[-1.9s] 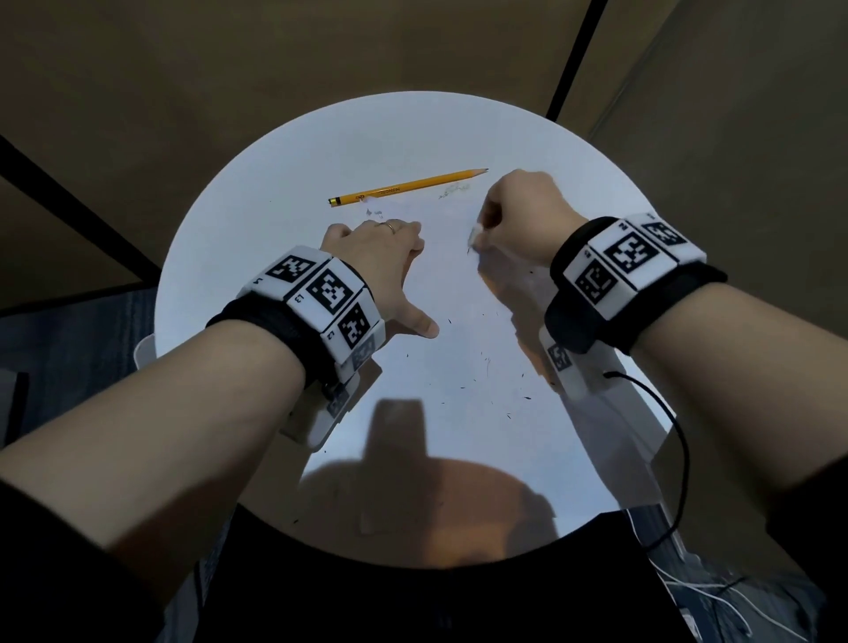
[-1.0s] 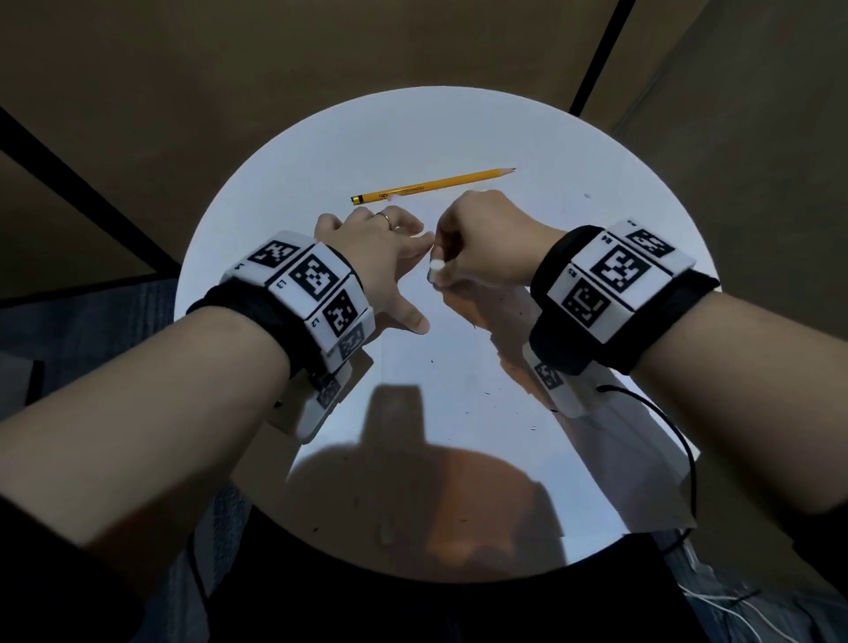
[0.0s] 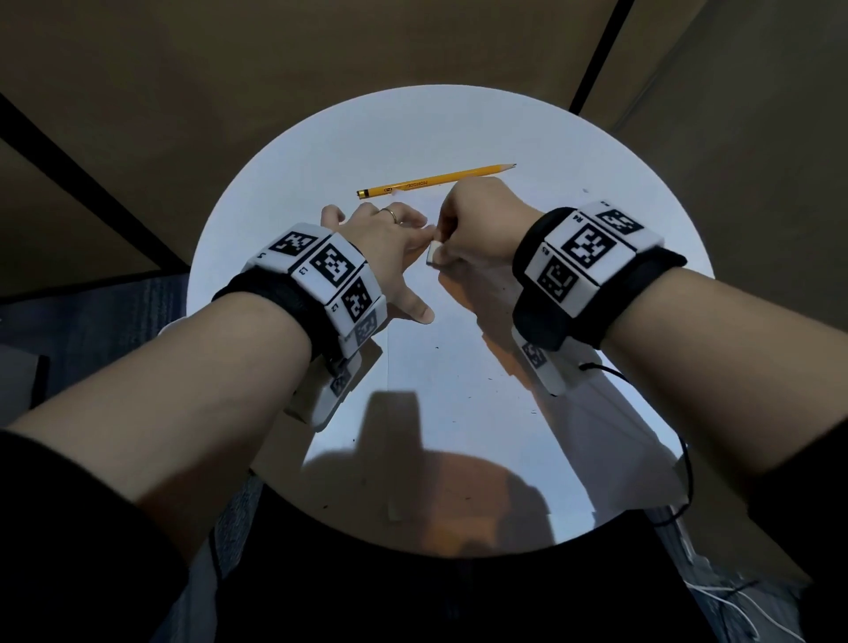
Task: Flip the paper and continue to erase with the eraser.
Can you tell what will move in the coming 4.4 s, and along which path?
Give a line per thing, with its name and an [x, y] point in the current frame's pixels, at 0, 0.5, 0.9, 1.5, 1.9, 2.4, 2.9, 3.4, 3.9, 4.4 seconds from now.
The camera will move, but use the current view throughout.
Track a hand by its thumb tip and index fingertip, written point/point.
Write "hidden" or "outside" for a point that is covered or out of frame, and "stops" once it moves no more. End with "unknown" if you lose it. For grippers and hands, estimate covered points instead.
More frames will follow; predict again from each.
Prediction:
white sheet of paper: [504, 326] [504, 326] [503, 368] [536, 336] stops
small white eraser: [435, 253] [434, 303] [428, 348] [452, 295] [431, 301] [417, 333] [435, 296] [417, 328] [400, 363] [398, 435]
left hand: [436, 315]/[438, 234] [419, 335]/[408, 255] [397, 353]/[407, 301] [401, 394]/[424, 295] [398, 399]/[423, 284] [400, 401]/[422, 277] [399, 400]/[423, 276] [380, 408]/[405, 300] [362, 428]/[405, 322] [360, 428]/[407, 314]
right hand: [428, 259]/[441, 247] [432, 305]/[441, 293] [428, 349]/[432, 341] [448, 289]/[454, 282] [421, 303]/[434, 302] [414, 332]/[431, 329] [428, 297]/[443, 293] [413, 320]/[420, 322] [394, 364]/[403, 361] [396, 435]/[401, 425]

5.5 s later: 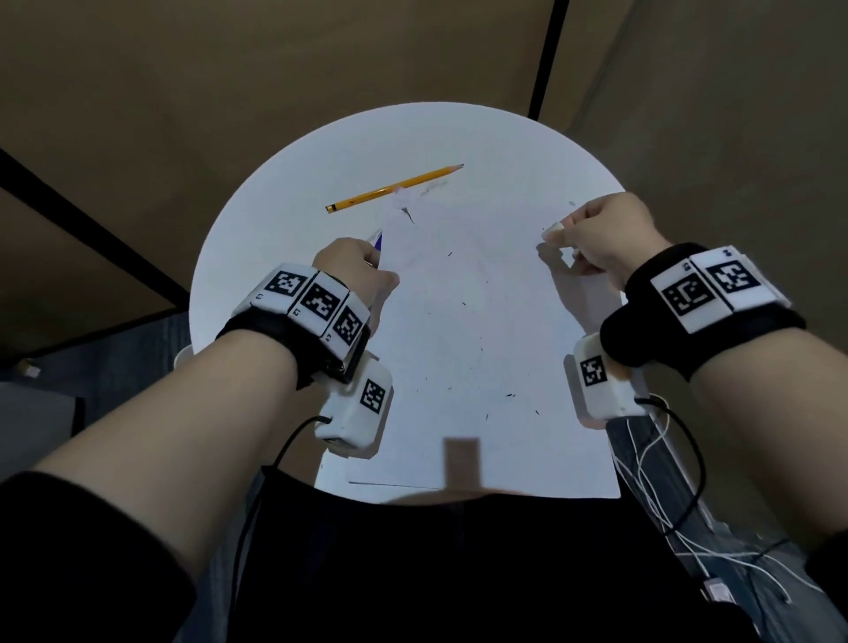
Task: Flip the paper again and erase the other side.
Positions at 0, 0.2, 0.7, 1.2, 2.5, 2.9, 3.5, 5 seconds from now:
white sheet of paper: [480, 329] [458, 294] [398, 100] [370, 98] [388, 98] [434, 244] [450, 280] [452, 278]
small white eraser: [551, 233] [543, 223] [526, 16] [485, 9] [508, 101] [516, 204] [473, 286] [452, 317]
left hand: [391, 275]/[379, 275] [367, 238]/[365, 242] [263, 87]/[262, 75] [255, 117]/[246, 107] [275, 159]/[242, 110] [334, 246]/[300, 150] [454, 376]/[439, 274] [452, 382]/[444, 273]
right hand: [553, 244]/[570, 241] [545, 231]/[551, 220] [511, 23]/[526, 18] outside [495, 113]/[505, 98] [517, 202]/[516, 199] [468, 286]/[473, 287] [448, 316]/[455, 315]

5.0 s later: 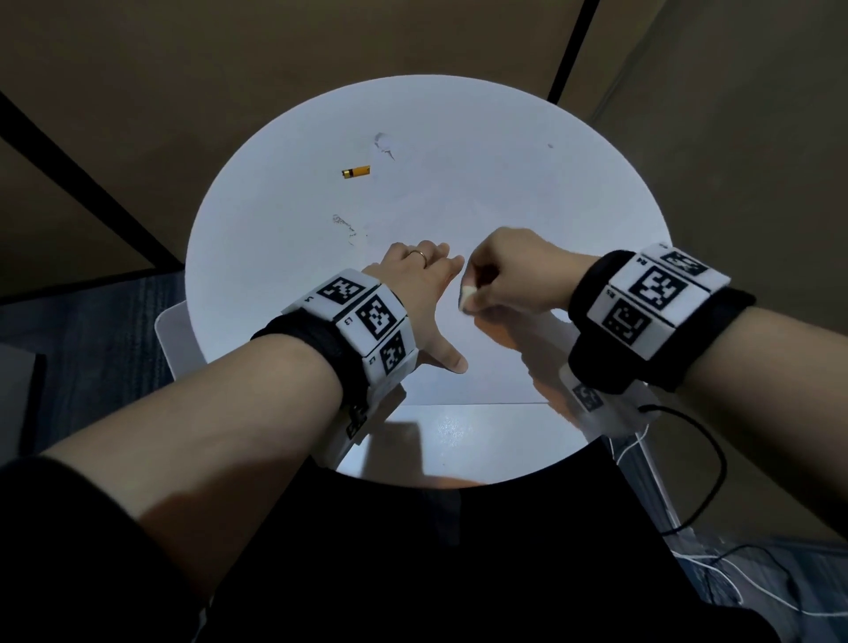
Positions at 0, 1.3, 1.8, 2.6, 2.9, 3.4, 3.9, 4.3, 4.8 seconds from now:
small white eraser: [468, 297] [454, 288] [475, 312] [516, 294] [515, 312] [520, 319] [530, 323] [532, 313] [530, 325]
left hand: [463, 364]/[461, 252] [464, 364]/[455, 255] [461, 368]/[473, 262] [463, 364]/[470, 255] [465, 365]/[470, 255] [516, 380]/[520, 280] [514, 383]/[517, 272] [512, 388]/[517, 271] [477, 384]/[493, 268]
right hand: [464, 295]/[471, 295] [450, 296]/[460, 290] [472, 318]/[478, 311] [515, 303]/[517, 298] [516, 318]/[517, 312] [514, 327]/[521, 321] [526, 335]/[530, 328] [528, 321]/[533, 316] [527, 336]/[529, 329]

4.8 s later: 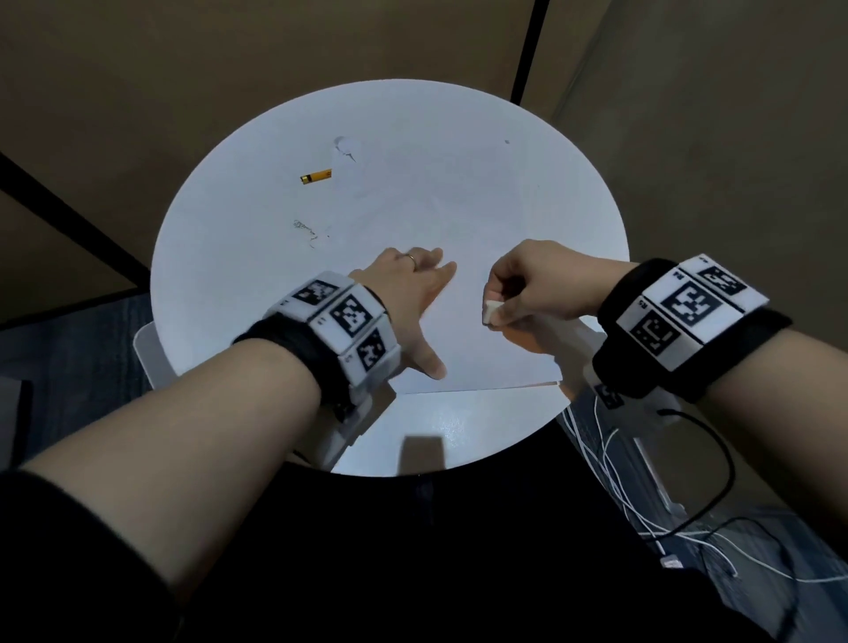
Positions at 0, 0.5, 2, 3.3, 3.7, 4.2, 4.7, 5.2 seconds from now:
small white eraser: [490, 312] [458, 313] [459, 314] [385, 260] [386, 284] [375, 257] [379, 294] [384, 304]
left hand: [442, 372]/[454, 259] [412, 368]/[410, 252] [436, 369]/[420, 250] [387, 343]/[372, 226] stops
right hand: [487, 322]/[489, 315] [459, 314]/[466, 303] [459, 325]/[461, 321] [381, 268]/[386, 261] [384, 284]/[384, 282] [373, 264]/[380, 261] [377, 298]/[380, 294] [384, 310]/[386, 309]

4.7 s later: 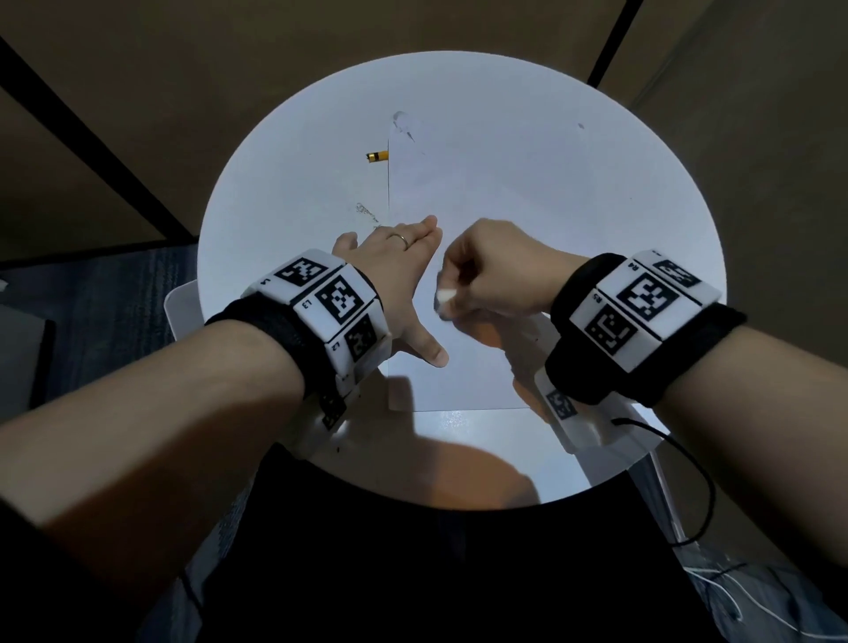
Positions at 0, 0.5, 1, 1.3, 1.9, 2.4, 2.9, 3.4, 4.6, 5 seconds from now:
small white eraser: [444, 302] [449, 314] [449, 320] [450, 310] [483, 255] [480, 302] [572, 211] [560, 239] [535, 210] [492, 202]
left hand: [442, 361]/[439, 225] [443, 361]/[440, 226] [441, 362]/[438, 225] [443, 362]/[439, 226] [441, 366]/[451, 233] [442, 367]/[452, 232] [448, 356]/[451, 233] [493, 342]/[491, 223] [448, 325]/[435, 212] [446, 323]/[435, 202]
right hand: [441, 307]/[446, 303] [448, 321]/[449, 319] [448, 322]/[447, 321] [447, 317]/[449, 313] [476, 262]/[485, 263] [478, 307]/[481, 302] [565, 220]/[575, 224] [552, 247]/[561, 246] [537, 215]/[542, 225] [482, 209]/[492, 214]

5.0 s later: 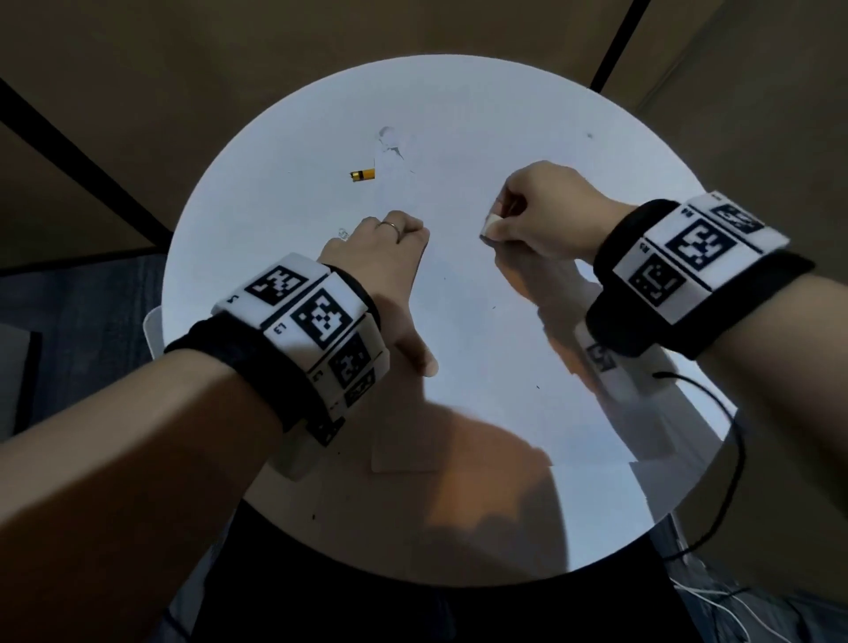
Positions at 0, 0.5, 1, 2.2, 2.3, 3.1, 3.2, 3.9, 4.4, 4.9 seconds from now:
white sheet of paper: [494, 281] [489, 286] [468, 332] [524, 63] [509, 92] hidden hidden hidden outside [511, 245]
small white eraser: [490, 227] [602, 238] [562, 251] [733, 138] [724, 146] hidden hidden hidden outside [623, 258]
left hand: [439, 364]/[427, 225] [396, 298]/[355, 226] [380, 299]/[354, 270] [334, 111]/[328, 67] [345, 156]/[342, 126] unknown
right hand: [480, 235]/[490, 241] [597, 242]/[609, 249] [558, 258]/[565, 261] [692, 146]/[758, 116] [684, 156]/[743, 132] unknown

